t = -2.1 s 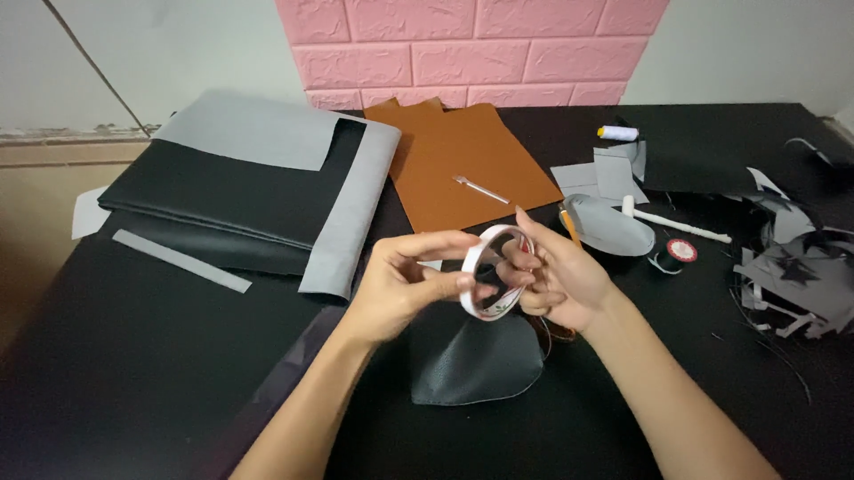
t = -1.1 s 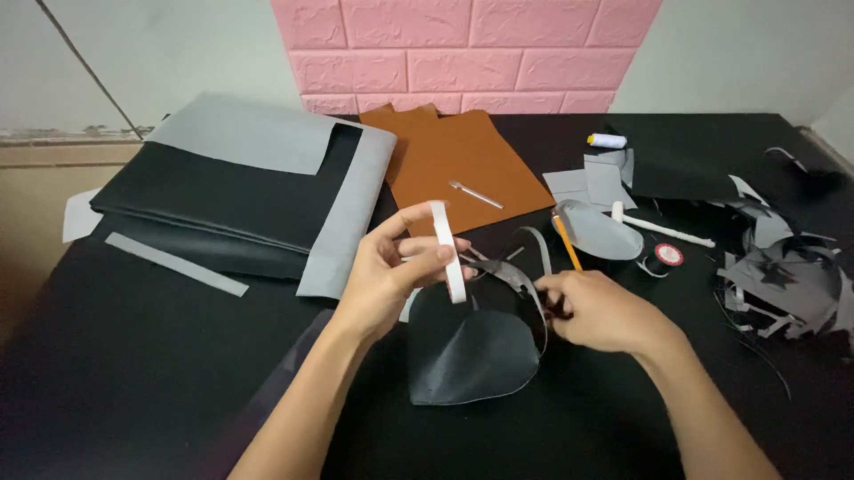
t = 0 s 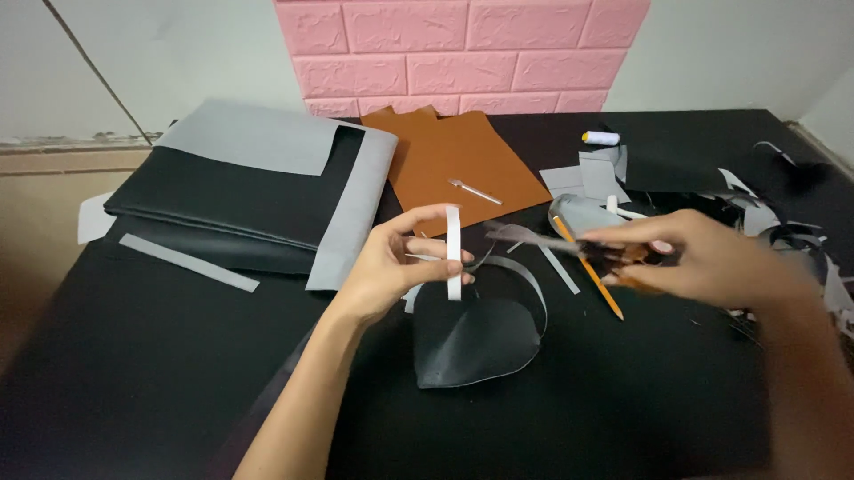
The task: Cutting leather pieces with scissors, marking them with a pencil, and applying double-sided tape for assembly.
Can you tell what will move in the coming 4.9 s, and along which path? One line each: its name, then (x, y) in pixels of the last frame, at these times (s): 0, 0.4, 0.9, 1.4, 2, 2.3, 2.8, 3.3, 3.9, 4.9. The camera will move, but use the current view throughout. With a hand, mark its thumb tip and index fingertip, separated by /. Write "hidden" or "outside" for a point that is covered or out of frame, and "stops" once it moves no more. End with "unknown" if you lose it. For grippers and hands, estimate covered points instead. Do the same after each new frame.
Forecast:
white double-sided tape roll: (454, 253) (463, 270) (463, 272) (305, 225) (302, 293) (281, 302) stops
orange-handled scissors: (584, 248) (558, 259) (549, 256) (531, 229) (501, 227) (498, 235) (521, 275) (505, 289) (503, 293) (553, 238)
small white tape piece: hidden hidden hidden hidden (290, 208) (384, 207) (421, 240) (433, 267) (440, 270) (377, 176)
left hand: (459, 271)/(462, 213) (467, 290)/(477, 229) (464, 292)/(477, 228) (339, 205)/(282, 143) (323, 238)/(285, 212) (384, 207)/(383, 204) (419, 232)/(425, 224) (388, 198)/(436, 260) (410, 209)/(442, 268) (406, 223)/(383, 178)
right hand: (621, 280)/(577, 233) (593, 280)/(552, 246) (582, 273)/(546, 242) (546, 263)/(534, 219) (514, 261)/(509, 219) (509, 272)/(498, 228) (527, 297)/(503, 260) (518, 317)/(493, 281) (519, 321)/(493, 285) (570, 257)/(559, 229)

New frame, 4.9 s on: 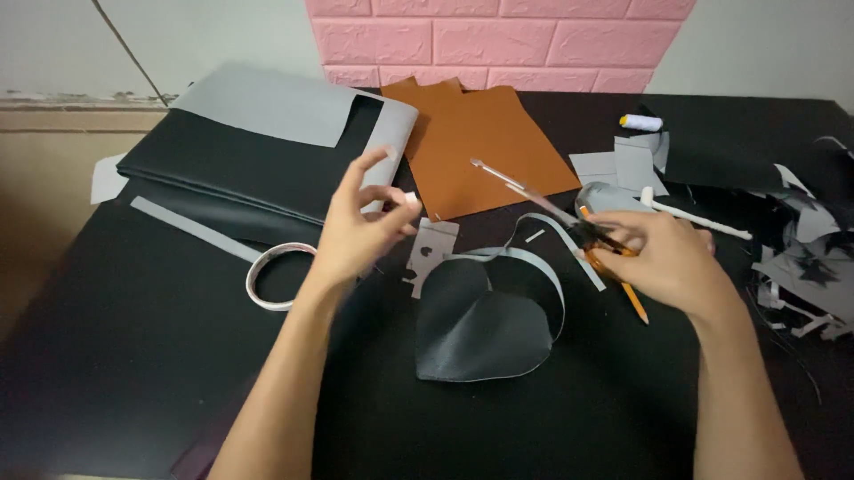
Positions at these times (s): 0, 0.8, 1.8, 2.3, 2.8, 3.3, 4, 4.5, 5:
orange-handled scissors: (576, 229) (572, 254) (578, 247) stops
small white tape piece: (388, 149) (435, 163) (499, 232) (493, 212) (453, 157) (449, 171) (445, 185) (446, 188) (457, 203)
small white tape piece: (411, 199) hidden (510, 296) (502, 254) (501, 249) (503, 243) (497, 233) (506, 236) (502, 242)
left hand: (416, 202)/(395, 152) (414, 256)/(433, 166) (486, 261)/(523, 300) (498, 257)/(463, 202) (493, 251)/(445, 152) (497, 250)/(448, 166) (491, 240)/(448, 181) (500, 240)/(446, 185) (497, 248)/(464, 200)
right hand: (594, 252)/(584, 219) (581, 293)/(586, 268) (499, 260)/(491, 248) (515, 249)/(498, 243) (513, 248)/(502, 239) (510, 245)/(499, 235) (511, 244)/(495, 229) (512, 246)/(501, 232) (506, 249)/(495, 248)

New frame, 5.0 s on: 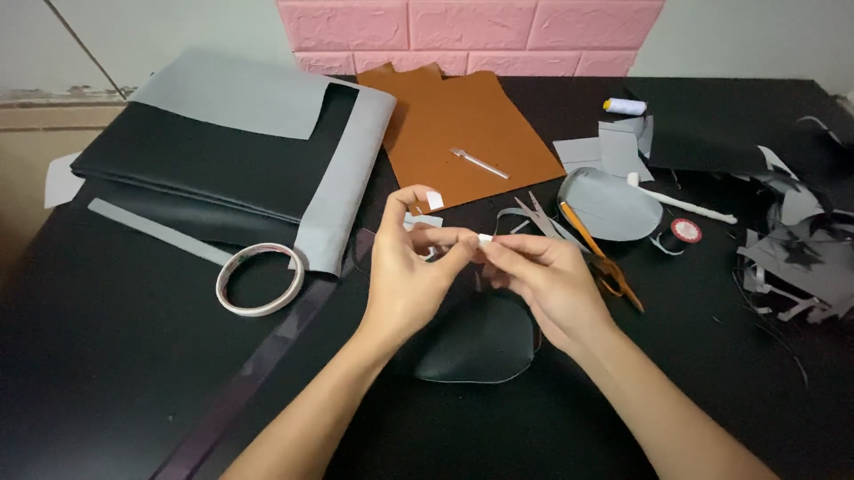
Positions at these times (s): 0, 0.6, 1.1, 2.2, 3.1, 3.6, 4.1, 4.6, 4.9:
small white tape piece: (435, 200) (413, 207) (425, 201) (428, 199) (439, 204) (431, 207) (419, 217) (420, 215) (427, 212)
left hand: (479, 246)/(443, 196) (468, 237)/(424, 200) (480, 234)/(431, 199) (483, 245)/(441, 196) (478, 256)/(452, 201) (477, 261)/(447, 204) (469, 250)/(435, 218) (481, 260)/(443, 214) (482, 258)/(448, 213)

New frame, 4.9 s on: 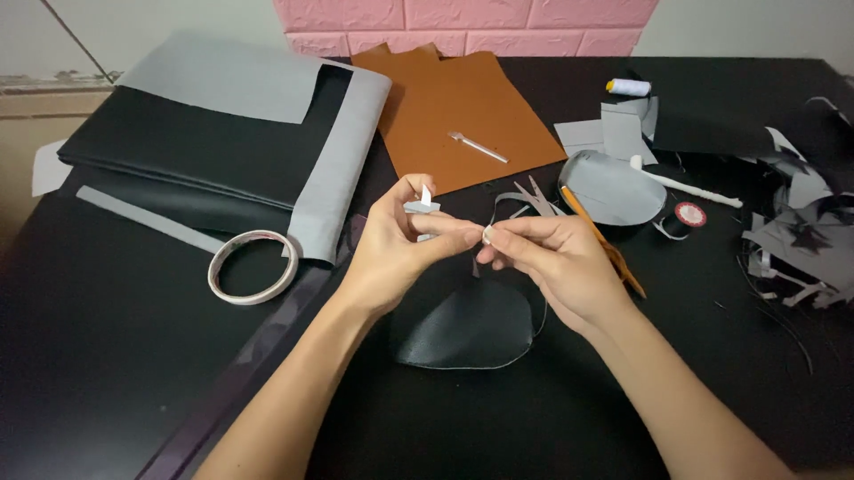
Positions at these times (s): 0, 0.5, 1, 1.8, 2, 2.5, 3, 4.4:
small white tape piece: (426, 195) (411, 206) (421, 196) (423, 198) (418, 199) (426, 200) (425, 204) (430, 229)
left hand: (483, 241)/(447, 196) (477, 243)/(441, 202) (481, 242)/(444, 197) (479, 243)/(446, 201) (478, 241)/(442, 203) (491, 242)/(443, 202) (482, 234)/(440, 205) (468, 234)/(446, 230)
right hand: (491, 237)/(477, 233) (486, 241)/(474, 236) (491, 236)/(477, 234) (489, 237)/(475, 236) (490, 234)/(474, 234) (500, 225)/(481, 228) (496, 224)/(479, 229) (486, 232)/(482, 216)

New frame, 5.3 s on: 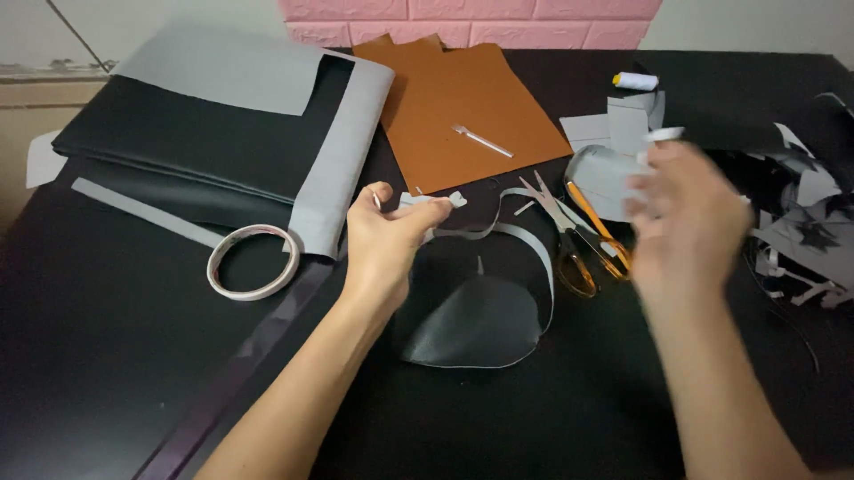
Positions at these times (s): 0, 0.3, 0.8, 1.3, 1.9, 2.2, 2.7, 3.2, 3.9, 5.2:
small white tape piece: (376, 200) (380, 202) (400, 210) (417, 199) (426, 204) (434, 194) (432, 191) (419, 195) (435, 193) (416, 200)
tiny gray leather cutout: (458, 200) (459, 200) (478, 217) (491, 215) (492, 226) (496, 221) (495, 215) (487, 214) (490, 217) (492, 233)
left hand: (445, 205)/(390, 198) (445, 205)/(387, 205) (472, 225)/(423, 205) (477, 209)/(434, 188) (489, 229)/(448, 199) (472, 198)/(451, 188) (492, 234)/(439, 189) (492, 225)/(434, 193) (485, 222)/(448, 186) (487, 236)/(445, 195)
right hand: (655, 156)/(657, 146) (780, 198)/(770, 181) (492, 220)/(485, 213) (502, 218)/(490, 213) (499, 224)/(482, 220) (509, 220)/(491, 221) (507, 217)/(490, 213) (508, 213)/(486, 216) (506, 219)/(489, 218) (502, 216)/(484, 221)

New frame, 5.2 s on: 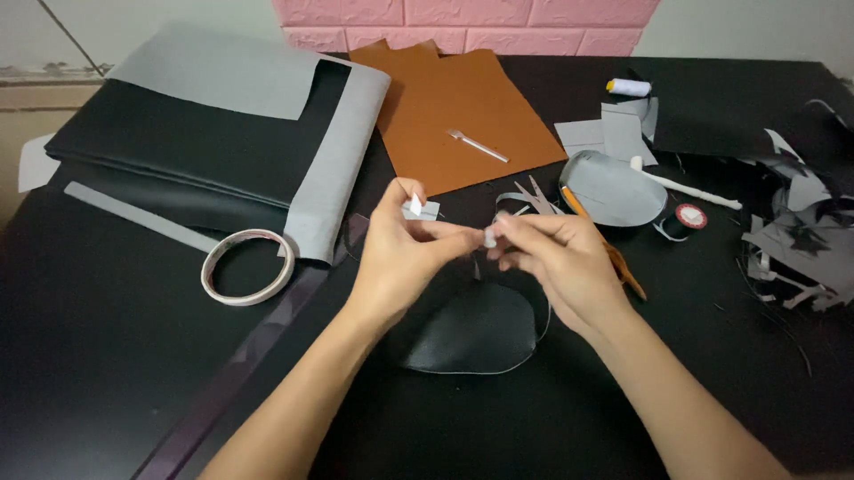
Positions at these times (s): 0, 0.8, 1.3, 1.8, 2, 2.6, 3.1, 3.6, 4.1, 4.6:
orange-handled scissors: (554, 224) (554, 224) (554, 224) (554, 224) (558, 229) (537, 226) (522, 277) (514, 282) (515, 282) (561, 232)
small white tape piece: (415, 204) (417, 201) (397, 186) (398, 179) (384, 171) (363, 157) (365, 183) (361, 188) stops
tiny gray leather cutout: (490, 237) (484, 225) (457, 209) (454, 209) (445, 209) (416, 192) (404, 233) (403, 237) (399, 241) (408, 238)
left hand: (485, 239)/(443, 199) (480, 229)/(437, 195) (442, 209)/(403, 190) (442, 211)/(402, 184) (436, 208)/(392, 174) (406, 193)/(368, 159) (396, 228)/(375, 192) (391, 237)/(374, 194) (395, 239)/(367, 199) (399, 236)/(372, 196)
right hand: (500, 220)/(483, 225) (500, 228)/(483, 217) (608, 241)/(593, 220) (588, 269)/(586, 229) (561, 273)/(588, 222) (573, 274)/(543, 206) (551, 307)/(513, 262) (547, 316)/(509, 268) (550, 313)/(507, 265) (570, 263)/(550, 220)

